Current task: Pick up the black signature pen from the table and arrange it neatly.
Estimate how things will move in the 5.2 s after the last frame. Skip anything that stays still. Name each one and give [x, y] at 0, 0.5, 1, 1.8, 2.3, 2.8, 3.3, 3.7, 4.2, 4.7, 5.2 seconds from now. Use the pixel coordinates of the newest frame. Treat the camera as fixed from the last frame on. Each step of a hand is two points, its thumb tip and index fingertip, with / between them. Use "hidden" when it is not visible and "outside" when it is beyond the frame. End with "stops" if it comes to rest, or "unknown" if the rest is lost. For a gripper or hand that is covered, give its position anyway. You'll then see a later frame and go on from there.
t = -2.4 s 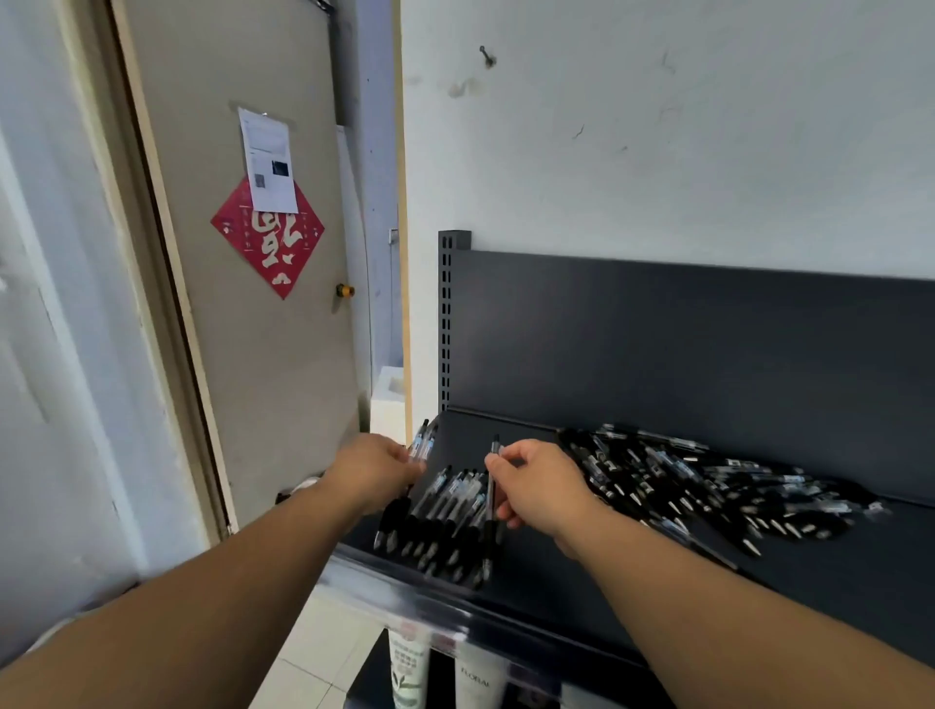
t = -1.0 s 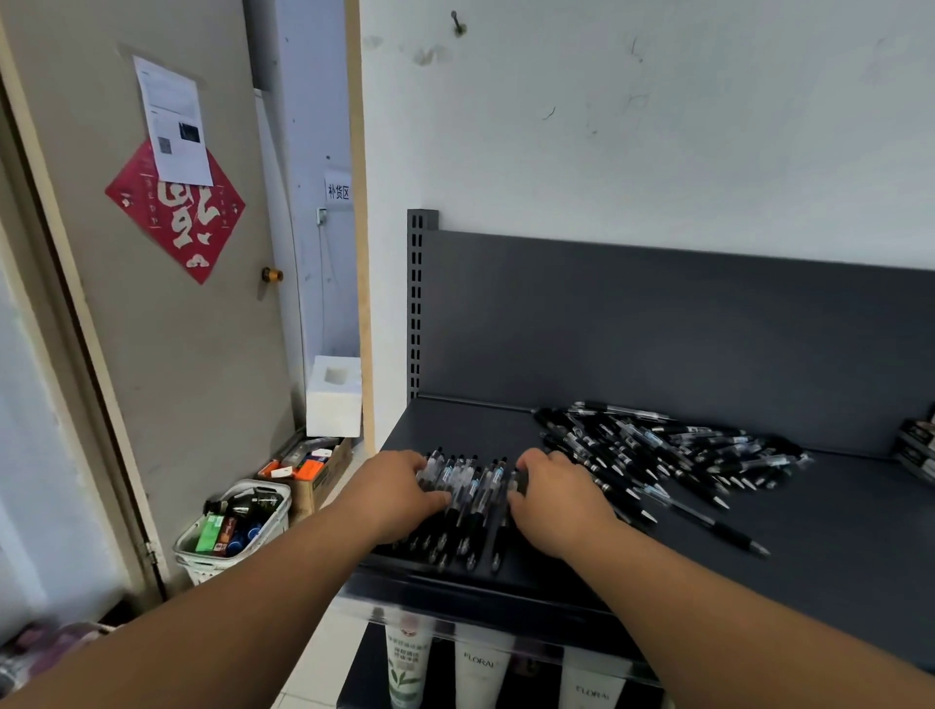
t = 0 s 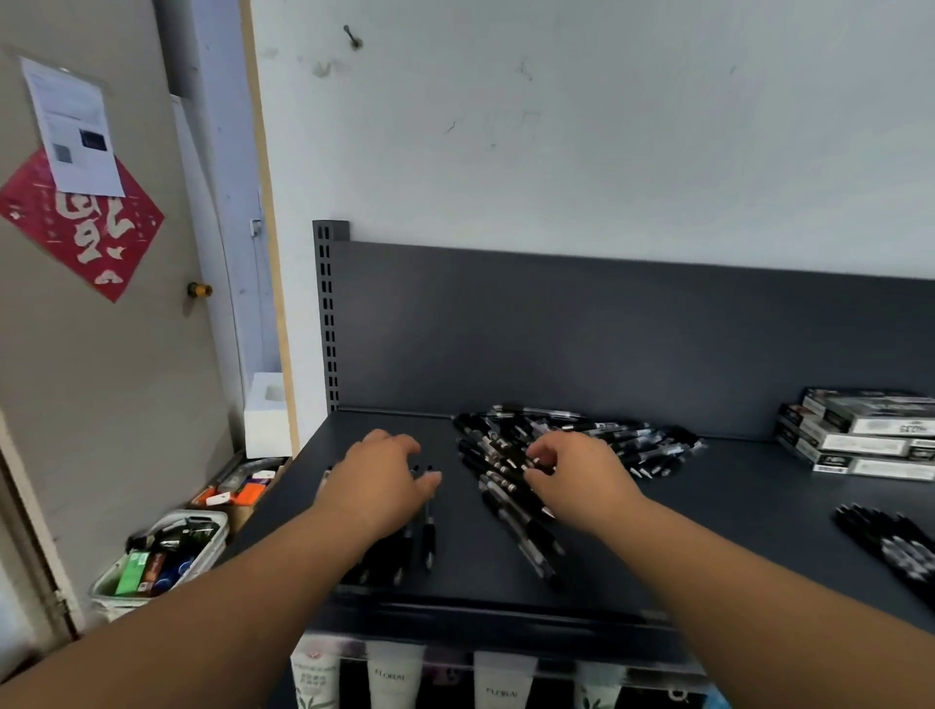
bunch of black pens: [891, 544] [891, 544] [891, 544] [891, 544] [891, 544] [891, 544] [891, 544] [891, 544] [891, 544] [904, 571] [912, 573]
small handful of black pens: hidden hidden [468, 438] [517, 436] [515, 434] [503, 431] [543, 423] [716, 442] [863, 550] [883, 568] [895, 573]
left hand: [440, 470]/[416, 441] [498, 470]/[477, 461] [480, 445]/[473, 444] [522, 429]/[529, 438] [522, 426]/[516, 427] [508, 423]/[509, 428] [547, 420]/[550, 424] [720, 441]/[730, 441] [875, 544]/[852, 544] [912, 570]/[825, 523] [913, 547]/[837, 493]
right hand: [525, 468]/[524, 454] [540, 487]/[532, 469] [506, 468]/[505, 454] [544, 458]/[539, 445] [582, 474]/[585, 454] [534, 453]/[554, 451] [583, 429]/[581, 441] [728, 475]/[723, 465] outside outside [934, 562]/[897, 500]

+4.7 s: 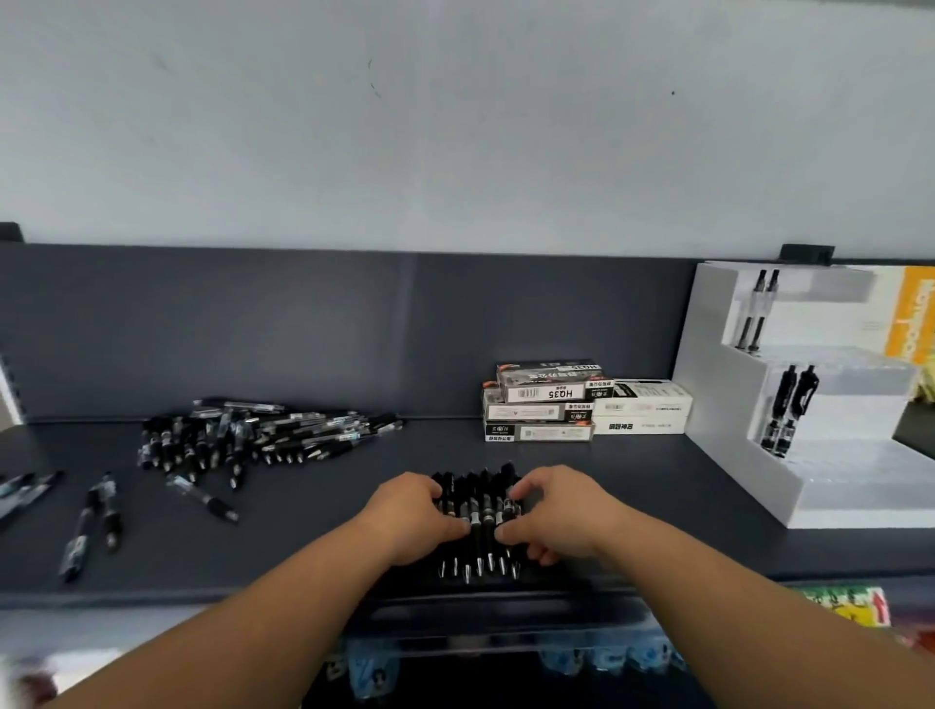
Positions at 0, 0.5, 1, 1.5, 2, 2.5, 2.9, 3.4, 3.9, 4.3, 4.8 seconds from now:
bunch of black pens: [478, 523] [476, 524] [492, 450] [492, 450] [492, 450] [492, 450] [492, 450] [492, 450] [492, 450] [492, 450] hidden
small handful of clear-barrel pens: hidden hidden hidden [297, 430] [326, 436] [316, 422] [321, 390] [335, 410] [334, 417] [314, 405] [230, 398]
left hand: [470, 521]/[436, 487] [463, 500]/[437, 457] [292, 461]/[288, 421] [274, 425]/[284, 396] [309, 427]/[298, 432] [300, 429]/[307, 425] [316, 404]/[329, 398] [308, 427]/[304, 419] [301, 422]/[300, 420] [295, 400]/[295, 403] [211, 425]/[215, 422]
right hand: [495, 534]/[509, 496] [463, 511]/[478, 458] [323, 472]/[341, 423] [332, 440]/[333, 414] [349, 439]/[343, 427] [336, 431]/[338, 414] [329, 389]/[333, 389] [350, 395]/[349, 402] [350, 403]/[345, 409] [335, 394]/[330, 400] [243, 384]/[235, 390]

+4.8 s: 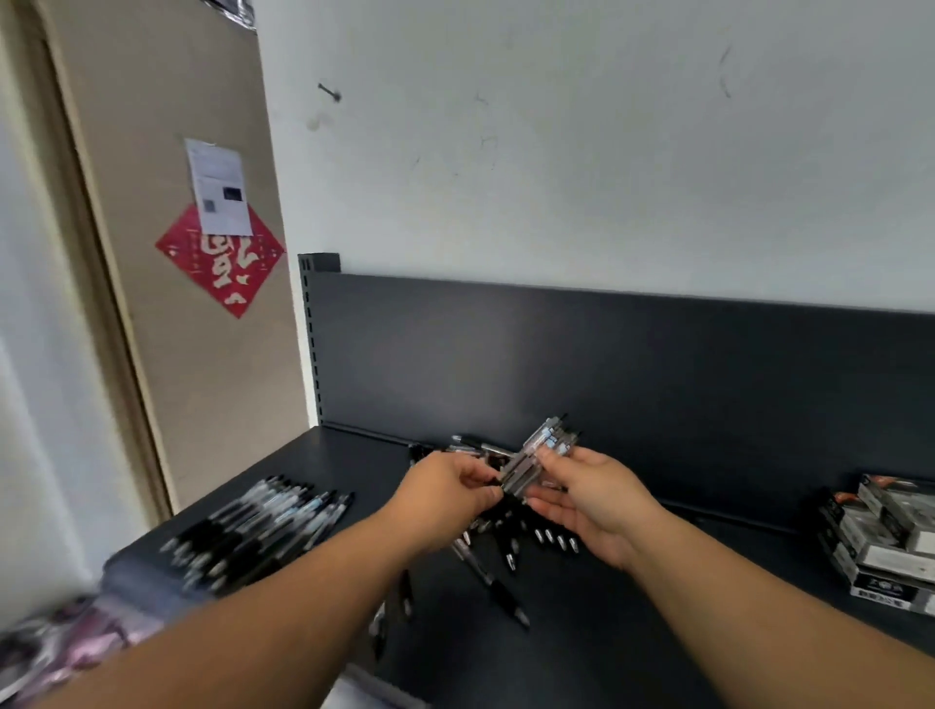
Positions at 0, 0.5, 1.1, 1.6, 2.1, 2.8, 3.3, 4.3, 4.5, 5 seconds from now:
bunch of clear-barrel pens: [260, 532] [260, 532] [260, 532] [267, 532] [274, 533] [282, 533] stops
small handful of clear-barrel pens: [523, 465] [318, 482] [252, 506] hidden hidden hidden hidden hidden hidden hidden
left hand: [501, 491]/[502, 486] [301, 489]/[306, 487] [254, 507]/[254, 486] [251, 494]/[255, 459] [266, 513]/[274, 481] [116, 530]/[128, 500] outside outside outside outside
right hand: [536, 449]/[523, 453] [340, 460]/[335, 467] [285, 507]/[335, 485] [278, 519]/[308, 498] [270, 534]/[289, 503] [138, 544]/[152, 514] outside outside/[204, 691] outside outside

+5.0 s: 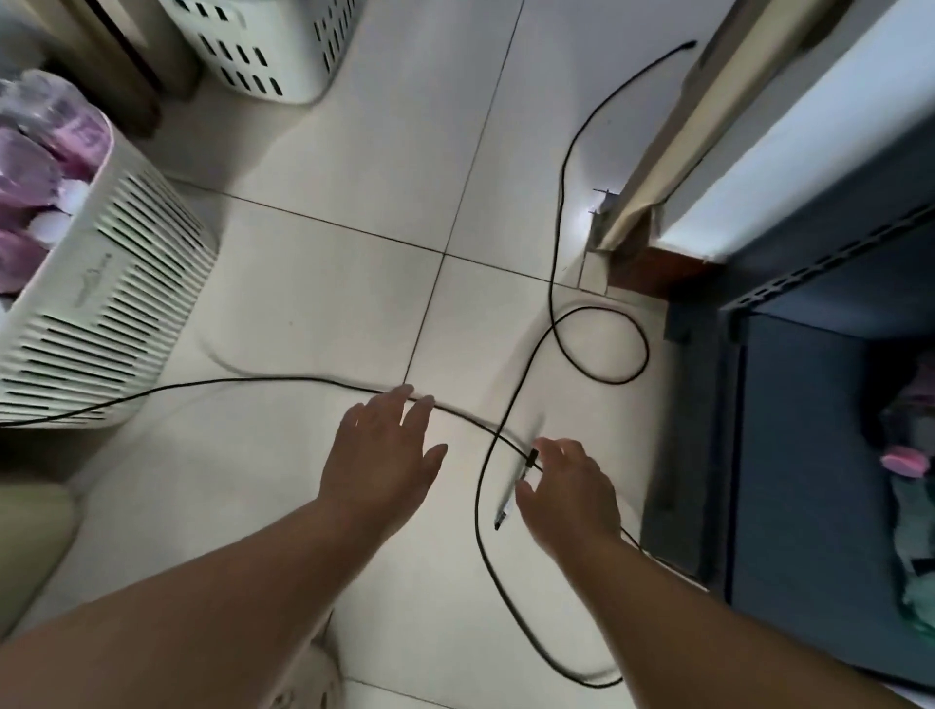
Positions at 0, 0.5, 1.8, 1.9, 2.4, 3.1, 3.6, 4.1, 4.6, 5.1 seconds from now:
left hand: [427, 474]/[412, 422] [448, 428]/[436, 378] unknown
right hand: [527, 474]/[534, 439] [520, 503]/[518, 453] unknown

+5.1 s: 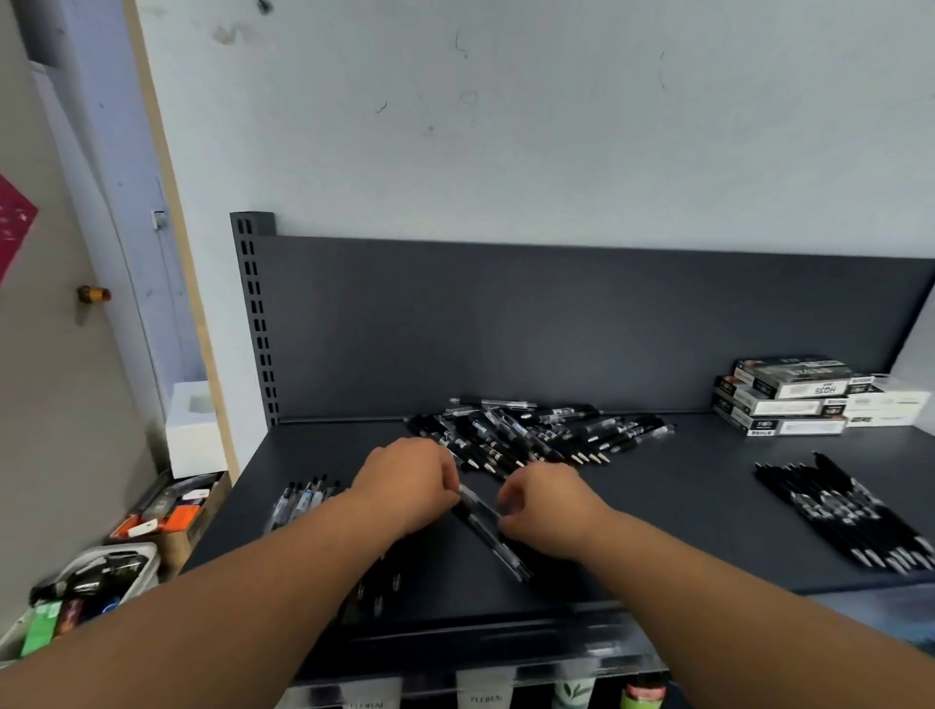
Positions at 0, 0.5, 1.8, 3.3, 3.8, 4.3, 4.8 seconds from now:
clear pen with black grip: [494, 541] [512, 513] [320, 506] hidden hidden hidden hidden
clear pen with black grip: [489, 510] [535, 434] [355, 513] hidden hidden hidden hidden
few clear pens with black grips: hidden hidden hidden [515, 432] [523, 430] [585, 425] [638, 434]
left hand: [459, 487]/[460, 484] [493, 504]/[499, 495] [328, 507]/[308, 479] [515, 419]/[496, 402] [524, 415]/[529, 415] [592, 398]/[595, 405] [660, 410]/[657, 414]
right hand: [499, 518]/[495, 507] [543, 450]/[539, 456] [353, 543]/[342, 494] [532, 429]/[541, 430] [544, 430]/[541, 416] [641, 440]/[626, 423] [676, 445]/[660, 442]

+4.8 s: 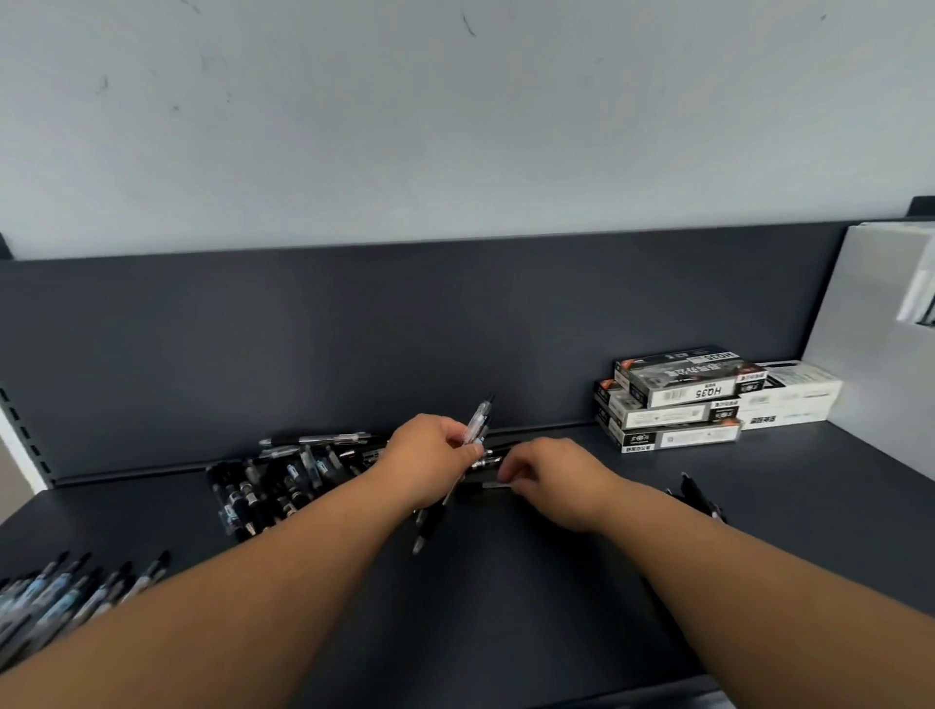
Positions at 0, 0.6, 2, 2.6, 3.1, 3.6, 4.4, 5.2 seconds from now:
bunch of clear-barrel pens: [58, 607] [58, 607] [5, 678] [6, 677] [19, 659] [8, 670] outside outside
few clear pens with black grips: [454, 475] [250, 482] outside hidden hidden hidden hidden hidden
left hand: [482, 442]/[482, 446] [282, 460]/[290, 453] outside outside outside/[12, 572] outside/[11, 563] [297, 487]/[305, 461] [375, 511]/[385, 477]
right hand: [512, 480]/[499, 476] [315, 464]/[322, 430] outside/[75, 574] outside/[25, 585] outside/[20, 581] outside/[35, 579] [389, 502]/[400, 457] [398, 526]/[384, 504]

